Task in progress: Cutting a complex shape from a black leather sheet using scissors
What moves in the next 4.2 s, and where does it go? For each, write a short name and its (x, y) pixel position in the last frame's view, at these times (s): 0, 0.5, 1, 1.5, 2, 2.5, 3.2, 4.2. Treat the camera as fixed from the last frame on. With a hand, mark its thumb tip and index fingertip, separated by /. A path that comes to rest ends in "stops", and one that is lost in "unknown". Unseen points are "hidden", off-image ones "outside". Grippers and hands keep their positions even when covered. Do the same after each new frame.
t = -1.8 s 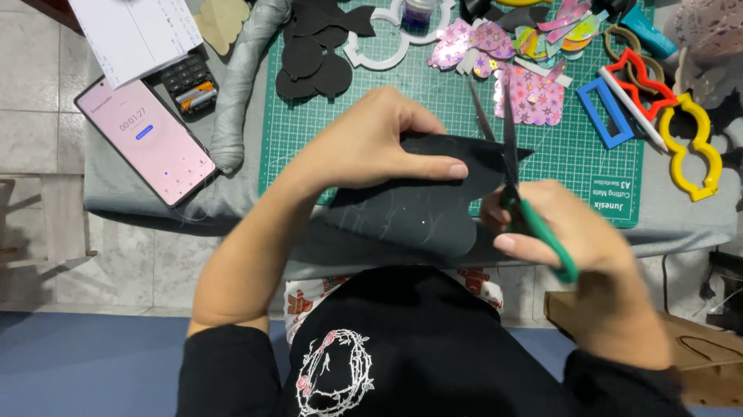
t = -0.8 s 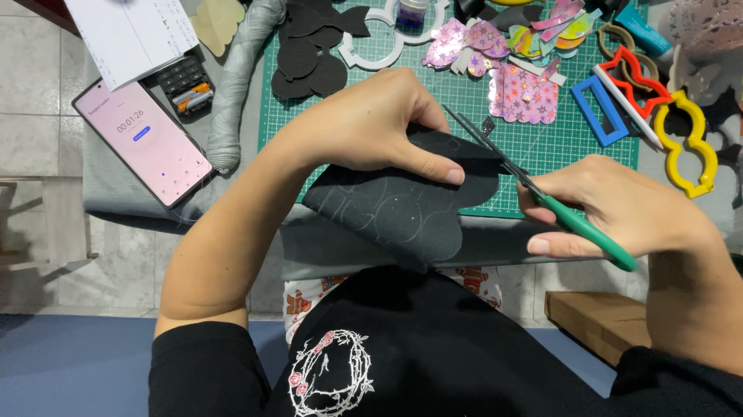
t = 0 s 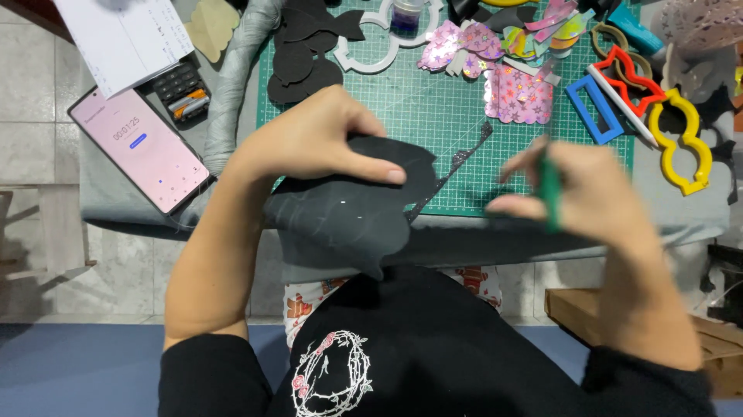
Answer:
green-handled scissors: (548, 180) (444, 182) outside (471, 197) (591, 144) (552, 166) (472, 251) (468, 232)
black leather sheet with traced outlines: (348, 208) (321, 244) (368, 248) (395, 258) (444, 154) (446, 122) (452, 88) (479, 93)
thin black leather scrap strip: (450, 171) (426, 202) (684, 112) (658, 104) stops
left hand: (404, 178)/(335, 139) (351, 230)/(348, 221) (395, 233)/(400, 217) (433, 248)/(439, 202) (438, 250)/(437, 182) (440, 200)/(406, 141) (441, 174)/(411, 78) (445, 191)/(418, 76)
right hand: (494, 212)/(506, 184) (487, 189)/(466, 180) (692, 129)/(708, 125) (453, 239)/(462, 222) (522, 157)/(551, 175) (476, 177)/(516, 189) (467, 305)/(462, 280) (455, 286)/(465, 265)

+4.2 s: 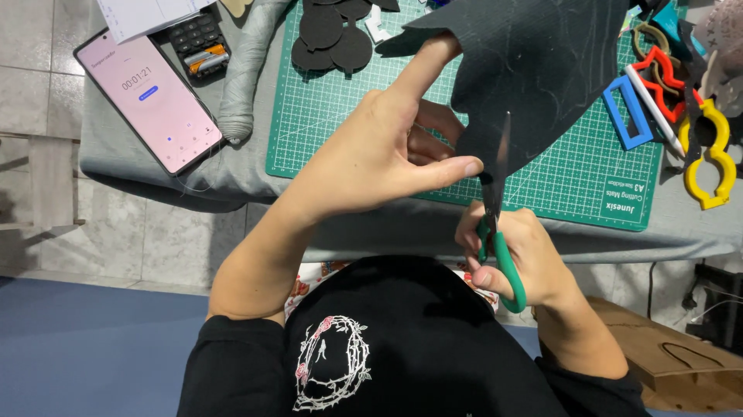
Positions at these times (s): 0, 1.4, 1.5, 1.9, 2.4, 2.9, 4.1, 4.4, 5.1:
black leather sheet with traced outlines: (528, 70) (490, 86) (481, 88) (486, 94) (501, 96) (492, 97) (503, 85) (505, 87) (519, 91)
left hand: (476, 174)/(463, 46) (466, 184)/(435, 141) (468, 186)/(417, 161) (471, 192)/(411, 170) (472, 195)/(429, 161) (478, 195)/(436, 169) (481, 190)/(413, 166) (480, 192)/(422, 155) (476, 196)/(442, 152)
right hand: (476, 274)/(481, 255) (475, 274)/(463, 257) (472, 274)/(456, 254) (477, 280)/(458, 253) (478, 283)/(470, 258) (480, 282)/(458, 251) (489, 276)/(475, 253) (489, 276)/(480, 263) (496, 281)/(484, 263)

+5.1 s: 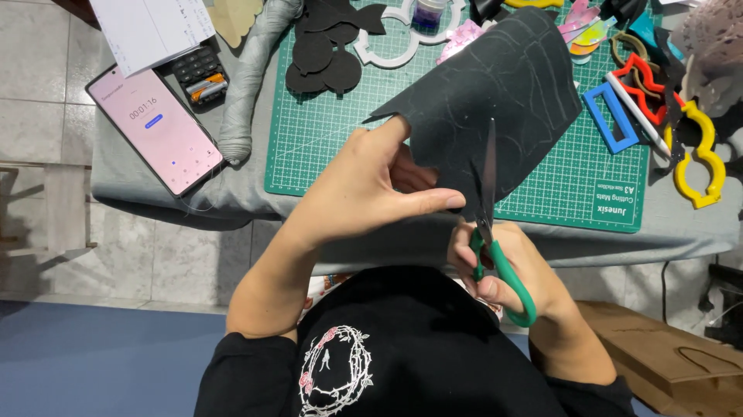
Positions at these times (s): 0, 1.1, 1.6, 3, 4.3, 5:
black leather sheet with traced outlines: (493, 104) (514, 118) (520, 123) (489, 136) (527, 153) (526, 152)
left hand: (459, 204)/(426, 164) (465, 205)/(434, 153) (464, 204)/(423, 146) (464, 204)/(450, 149) (458, 209)/(492, 105) (456, 211)/(492, 111)
right hand: (481, 284)/(474, 268) (487, 286)/(490, 270) (491, 282)/(483, 263) (479, 278)/(487, 267) (491, 284)/(494, 265) (488, 286)/(508, 269)

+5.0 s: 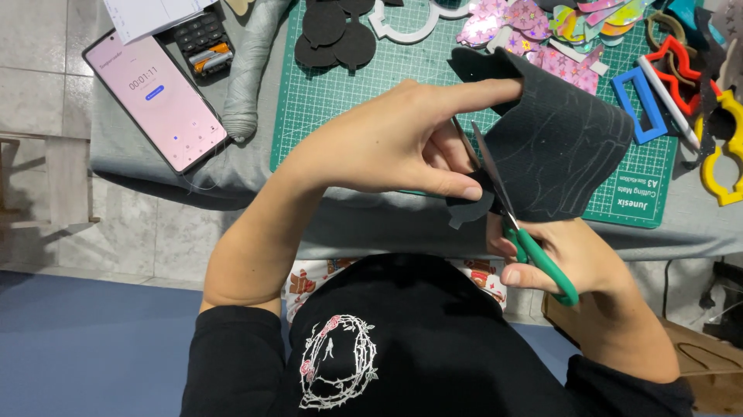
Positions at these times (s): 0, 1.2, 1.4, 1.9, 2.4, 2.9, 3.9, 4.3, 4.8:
green-handled scissors: (509, 215) (457, 260) (455, 261) (455, 262) (456, 261) (466, 264) (468, 253) stops
black leather sheet with traced outlines: (555, 139) (492, 158) (479, 155) (466, 156) (466, 153) (470, 156) (466, 156) stops
left hand: (474, 200)/(520, 92) (436, 226)/(433, 223) (438, 229)/(439, 225) (439, 235)/(441, 233) (438, 235)/(441, 231) (452, 216)/(455, 213) (452, 220)/(450, 221) stops
right hand: (498, 278)/(519, 261) (444, 302)/(446, 294) (439, 301)/(444, 296) (440, 297)/(444, 295) (437, 296)/(449, 299) (449, 306)/(449, 299) (461, 291)/(442, 283) (462, 289)/(440, 280) (462, 286)/(446, 282)

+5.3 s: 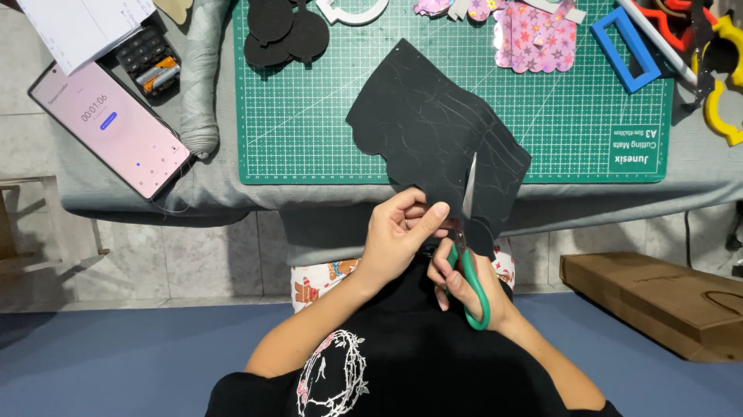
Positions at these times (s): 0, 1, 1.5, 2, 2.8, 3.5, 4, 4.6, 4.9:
green-handled scissors: (461, 237) (463, 242) (464, 246) (446, 241) (436, 251) (427, 242) (431, 247) (434, 252) (438, 252)
black leather sheet with traced outlines: (439, 139) (446, 147) (448, 155) (445, 155) (431, 148) (433, 152) (437, 159) (446, 165) (447, 167)
left hand: (440, 210)/(440, 210) (442, 216)/(432, 230) (435, 221)/(425, 234) (416, 214)/(415, 232) (401, 201)/(394, 225) (402, 211)/(401, 233) (401, 214)/(397, 238) (404, 223)/(400, 248) (403, 224)/(397, 250)
right hand: (449, 274)/(442, 276) (458, 275)/(440, 273) (453, 281)/(458, 290) (436, 284)/(430, 282) (439, 294)/(428, 293) (429, 277)/(413, 289) (431, 284)/(435, 287) (431, 301)/(430, 293) (435, 300)/(441, 293)

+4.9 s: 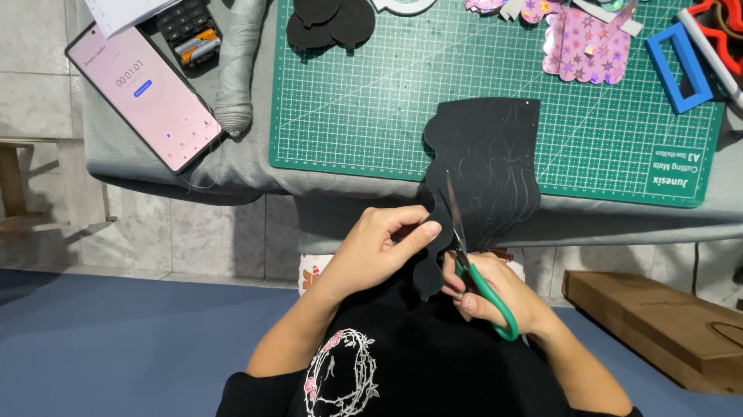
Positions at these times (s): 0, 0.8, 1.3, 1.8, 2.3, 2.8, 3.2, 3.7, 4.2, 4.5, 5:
left hand: (430, 223)/(421, 248) (439, 222)/(440, 242) (439, 223)/(437, 241) (438, 227)/(439, 241) (436, 220)/(439, 229) (447, 230)/(452, 242) (459, 237)/(448, 252) (456, 209)/(441, 220) (452, 210)/(449, 216) (450, 211)/(442, 218) (453, 225)/(443, 233)
right hand: (456, 303)/(460, 296) (465, 306)/(466, 293) (467, 306)/(473, 290) (462, 304)/(483, 291) (460, 301)/(480, 293) (452, 301)/(449, 300) (463, 307)/(460, 303) (466, 312)/(458, 301) (469, 314)/(457, 300) (464, 309)/(455, 300) (458, 304)/(452, 295)

